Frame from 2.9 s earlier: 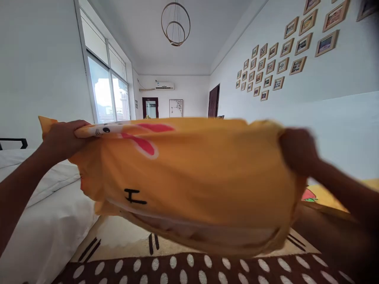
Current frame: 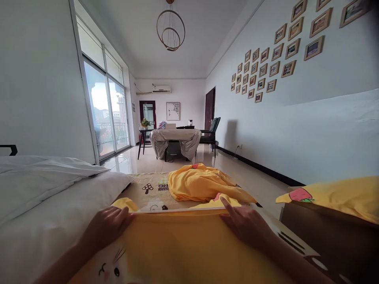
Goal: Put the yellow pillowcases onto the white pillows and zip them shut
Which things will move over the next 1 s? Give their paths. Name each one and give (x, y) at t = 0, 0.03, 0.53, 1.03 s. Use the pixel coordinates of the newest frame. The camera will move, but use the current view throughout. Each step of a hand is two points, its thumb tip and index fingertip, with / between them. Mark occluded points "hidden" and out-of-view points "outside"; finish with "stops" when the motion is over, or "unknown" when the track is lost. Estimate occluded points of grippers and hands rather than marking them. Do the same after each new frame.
pillow in yellow rabbit-print pillowcase: (176, 246) (177, 246) (168, 245) (171, 242)
left hand: (134, 214)/(125, 222) (132, 210)/(123, 218) (129, 240)/(126, 258) (148, 219)/(148, 222)
right hand: (222, 215)/(222, 210) (222, 212)/(225, 211) (201, 239)/(206, 252) (211, 235)/(214, 240)

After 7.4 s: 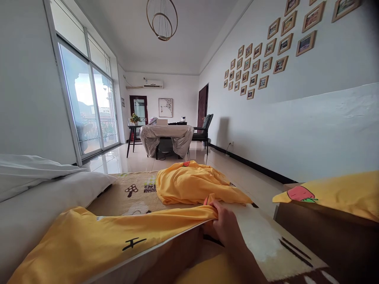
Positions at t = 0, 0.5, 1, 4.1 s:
left hand: (213, 236)/(215, 230) (213, 241)/(214, 230) (216, 243)/(216, 231) (218, 246)/(218, 233)

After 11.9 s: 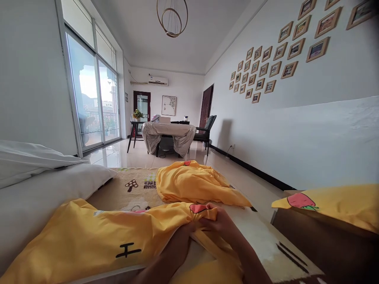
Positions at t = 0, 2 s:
pillow in yellow rabbit-print pillowcase: (136, 241) outside
left hand: (199, 223)/(200, 220) outside
right hand: (199, 220)/(203, 217) (231, 168)/(218, 155)

